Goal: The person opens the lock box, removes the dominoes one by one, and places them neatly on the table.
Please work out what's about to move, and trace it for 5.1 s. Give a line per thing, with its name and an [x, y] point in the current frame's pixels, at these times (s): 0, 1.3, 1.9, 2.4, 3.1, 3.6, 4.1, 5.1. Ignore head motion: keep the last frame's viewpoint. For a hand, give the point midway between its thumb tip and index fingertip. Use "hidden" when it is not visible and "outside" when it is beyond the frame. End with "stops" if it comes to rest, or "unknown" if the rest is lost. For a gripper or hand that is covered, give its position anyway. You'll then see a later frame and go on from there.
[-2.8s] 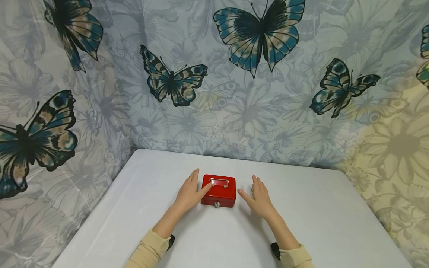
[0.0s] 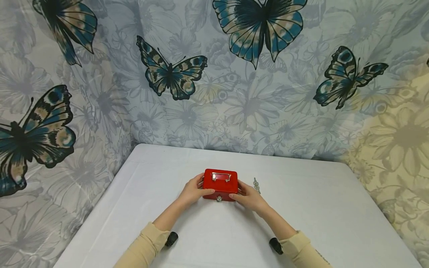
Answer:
right hand: [238, 187] [239, 184] [241, 182] [237, 183] [234, 184] [234, 183] [235, 181] [266, 185]

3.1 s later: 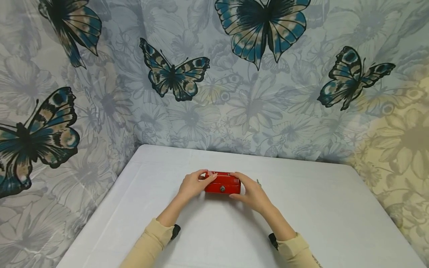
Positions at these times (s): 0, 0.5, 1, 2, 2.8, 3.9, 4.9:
small silver keys on a ring: [259, 183] hidden hidden [259, 187] [256, 183] [252, 181] [234, 184]
left hand: [217, 174] [222, 182] stops
right hand: [236, 186] [236, 184] [237, 182] [269, 187] [267, 188] [260, 184] [243, 188]

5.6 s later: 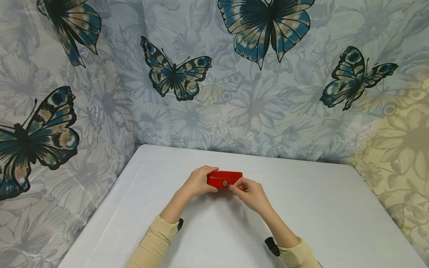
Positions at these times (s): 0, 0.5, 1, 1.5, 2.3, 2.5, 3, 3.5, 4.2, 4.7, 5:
right hand: [238, 190] [235, 188] stops

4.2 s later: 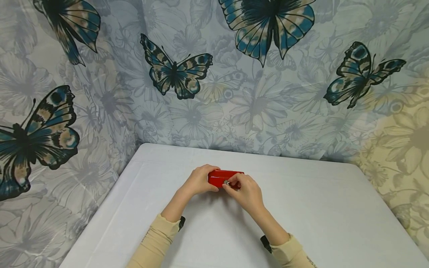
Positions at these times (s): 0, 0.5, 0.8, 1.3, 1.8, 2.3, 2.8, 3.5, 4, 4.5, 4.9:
small silver keys on a ring: [227, 183] [227, 183] [227, 183] [228, 184] [228, 185] [229, 186] [229, 188] [228, 187] [228, 187] [227, 189] [227, 193]
right hand: [233, 186] [233, 187] [233, 187] [233, 188] [239, 188] [238, 193] [237, 195] [237, 195] [241, 194] [249, 181] [246, 182]

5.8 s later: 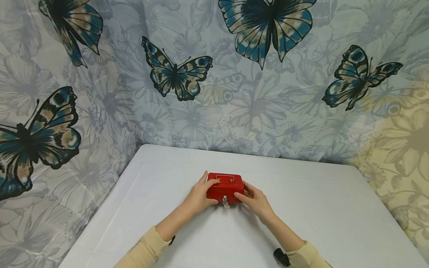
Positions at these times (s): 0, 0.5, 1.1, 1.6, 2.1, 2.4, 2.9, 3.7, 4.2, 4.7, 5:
small silver keys on a ring: [226, 203] [226, 211] stops
right hand: [244, 187] [245, 191] [244, 195] [247, 193] [243, 190] [243, 190] [243, 190] [243, 190] [243, 190] [244, 185] [246, 175]

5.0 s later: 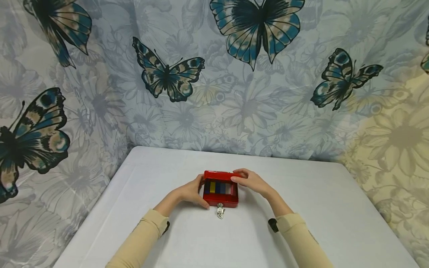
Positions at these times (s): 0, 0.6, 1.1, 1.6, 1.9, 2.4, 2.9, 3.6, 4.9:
right hand: [239, 175] [242, 165] [244, 164] [244, 164] [247, 166] [240, 177] [223, 189] [216, 192] [212, 191]

